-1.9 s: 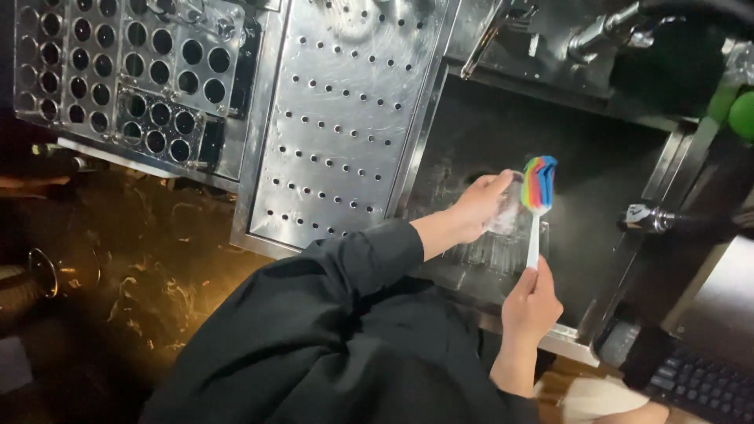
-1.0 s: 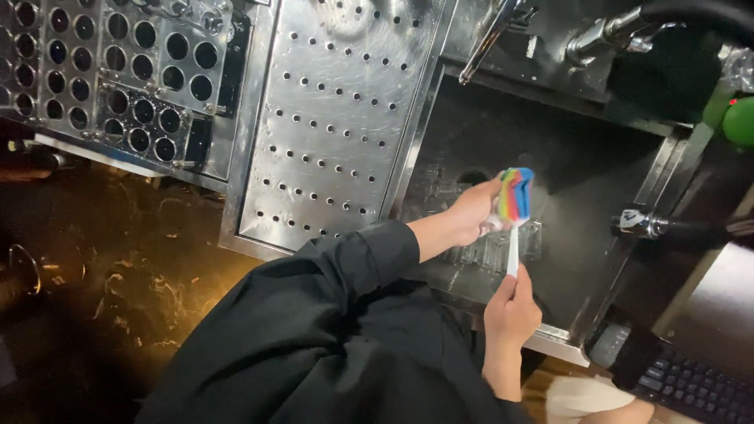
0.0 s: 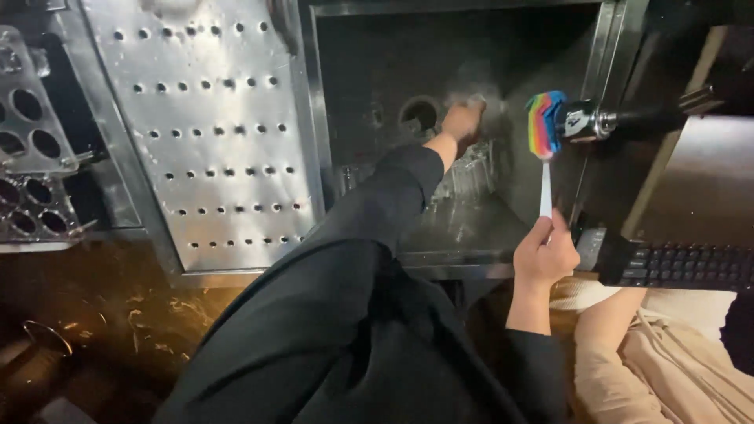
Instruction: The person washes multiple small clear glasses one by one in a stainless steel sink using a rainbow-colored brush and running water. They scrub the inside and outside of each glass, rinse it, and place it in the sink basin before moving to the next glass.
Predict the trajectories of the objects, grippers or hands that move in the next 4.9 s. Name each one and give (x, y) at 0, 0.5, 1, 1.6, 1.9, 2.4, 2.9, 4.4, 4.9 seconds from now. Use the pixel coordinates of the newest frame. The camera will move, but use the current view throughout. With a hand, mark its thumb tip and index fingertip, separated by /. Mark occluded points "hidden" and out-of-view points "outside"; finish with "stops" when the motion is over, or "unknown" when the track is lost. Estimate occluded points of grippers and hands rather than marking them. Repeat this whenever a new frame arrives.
rainbow sponge brush with white handle: (545, 163) (539, 166) (543, 166) (545, 158) (543, 158) (550, 147) (535, 152) (429, 157) (476, 142)
small clear glass: (470, 112) (502, 81) hidden hidden hidden hidden hidden hidden hidden
small clear glass: hidden hidden hidden hidden (445, 133) (417, 108) (435, 96) (414, 116) (469, 100)
left hand: (486, 104)/(471, 106) (504, 76)/(496, 85) (450, 132)/(449, 129) (439, 146)/(444, 137) (449, 129)/(453, 124) (426, 109)/(442, 74) (429, 58)/(445, 67) (418, 153)/(435, 172) (428, 140)/(435, 151)
right hand: (552, 220)/(552, 212) (548, 221)/(549, 215) (551, 221)/(552, 212) (554, 212)/(556, 208) (553, 211)/(555, 207) (557, 203)/(561, 198) (544, 210)/(551, 201) (447, 204)/(433, 218) (490, 196)/(474, 223)

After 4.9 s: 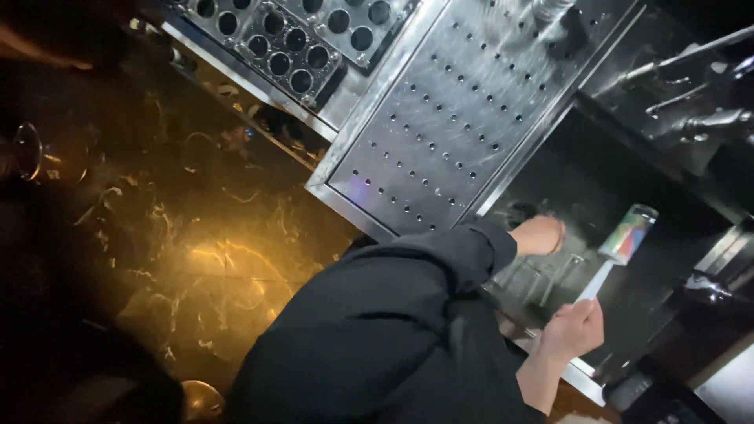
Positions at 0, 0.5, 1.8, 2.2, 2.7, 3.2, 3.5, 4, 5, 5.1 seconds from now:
rainbow sponge brush with white handle: (610, 263) (582, 242) (607, 277) (621, 305) (607, 297) (597, 296) (605, 285) (573, 244) (594, 257) (602, 252)
small clear glass: (628, 233) (592, 208) (580, 259) (542, 209) (559, 204) hidden hidden hidden hidden hidden
small clear glass: hidden hidden hidden hidden hidden (531, 226) (583, 225) (581, 199) (601, 201) (592, 222)
left hand: (556, 240)/(554, 250) (623, 188)/(613, 183) (610, 233)/(597, 261) (560, 208)/(543, 215) (576, 210)/(551, 216) (524, 230)/(532, 224) (600, 220)/(590, 208) (604, 199)/(583, 172) (631, 179)/(624, 192) (624, 192)/(620, 211)
right hand: (594, 307)/(565, 318) (574, 293)/(559, 281) (584, 321)/(589, 314) (595, 344)/(599, 340) (590, 344)/(594, 343) (581, 341)/(584, 339) (591, 329)/(594, 328) (564, 283)/(568, 281) (569, 309)/(575, 301) (572, 299)/(577, 293)

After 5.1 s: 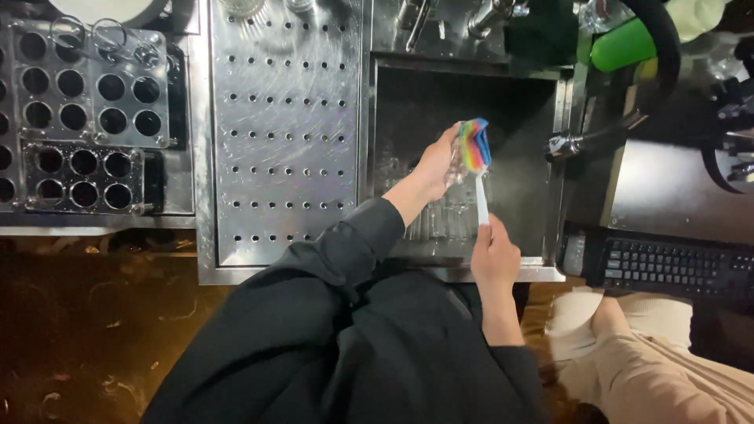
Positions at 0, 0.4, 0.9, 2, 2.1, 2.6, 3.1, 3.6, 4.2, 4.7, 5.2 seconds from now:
rainbow sponge brush with white handle: (478, 175) (477, 175) (473, 184) (516, 192) (515, 198) (517, 196) (516, 194) (510, 193) (447, 194) (442, 190) (453, 185)
small clear glass: (455, 158) (459, 170) (448, 156) (417, 140) (416, 140) hidden hidden hidden hidden hidden hidden
small clear glass: hidden hidden hidden hidden hidden hidden (378, 174) (460, 148) (427, 158) (428, 153) (441, 141)
left hand: (459, 122)/(469, 135) (460, 130)/(479, 149) (437, 123)/(474, 137) (428, 133)/(422, 143) (427, 134)/(425, 142) (428, 145)/(424, 148) (390, 175)/(387, 159) (446, 125)/(454, 123) (440, 147)/(422, 136) (445, 140)/(429, 142) (447, 119)/(446, 126)
right hand: (482, 228)/(484, 219) (484, 225)/(487, 213) (476, 233)/(480, 220) (526, 238)/(528, 233) (526, 241)/(528, 236) (528, 239)/(530, 237) (527, 238)/(529, 236) (523, 240)/(523, 235) (467, 234)/(466, 228) (452, 231)/(456, 218) (471, 235)/(448, 227)

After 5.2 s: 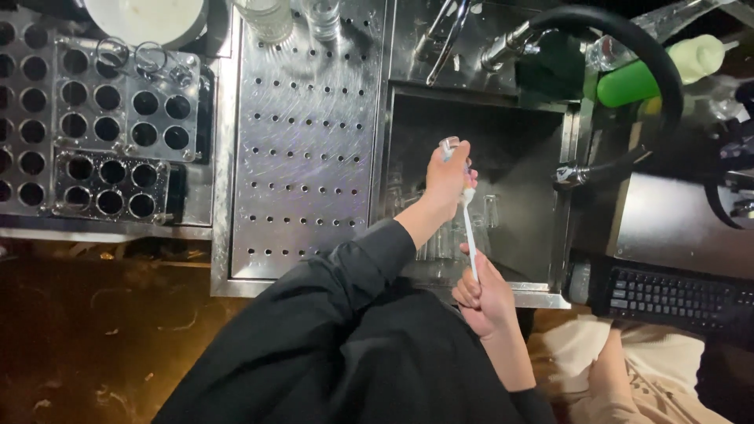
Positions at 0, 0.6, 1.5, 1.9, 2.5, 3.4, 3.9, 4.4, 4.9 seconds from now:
rainbow sponge brush with white handle: (467, 205) (462, 211) (466, 208) (491, 205) (539, 218) (532, 226) (528, 226) (524, 232) (520, 213)
small clear glass: (456, 163) (449, 190) (450, 189) (465, 192) (450, 181) (492, 178) (490, 174) hidden hidden
small clear glass: hidden hidden hidden hidden hidden hidden hidden (485, 213) (487, 139)
left hand: (463, 142)/(461, 148) (444, 162)/(458, 177) (435, 156)/(456, 180) (461, 166)/(468, 186) (463, 174)/(449, 177) (499, 164)/(484, 172) (501, 165)/(492, 171) (494, 207)/(485, 211) (501, 143)/(481, 127)
right hand: (482, 255)/(461, 246) (476, 255)/(479, 246) (475, 254)/(479, 244) (492, 251)/(496, 243) (541, 263)/(543, 258) (539, 265)/(542, 265) (535, 264)/(538, 264) (531, 272)/(533, 273) (534, 254)/(536, 252)

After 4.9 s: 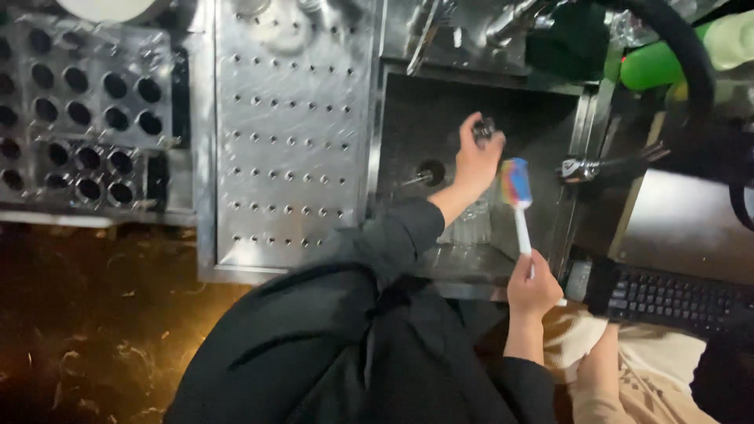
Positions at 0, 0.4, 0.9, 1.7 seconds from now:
rainbow sponge brush with white handle: (518, 210) (474, 207) (460, 189) (460, 204)
small clear glass: (484, 133) (450, 127) (453, 150) (439, 130)
left hand: (498, 139)/(479, 117) (465, 118)/(440, 108) (467, 147)/(450, 128) (457, 114)/(437, 119)
right hand: (529, 255)/(532, 252) (485, 256)/(488, 252) (472, 229)/(456, 225) (479, 258)/(474, 251)

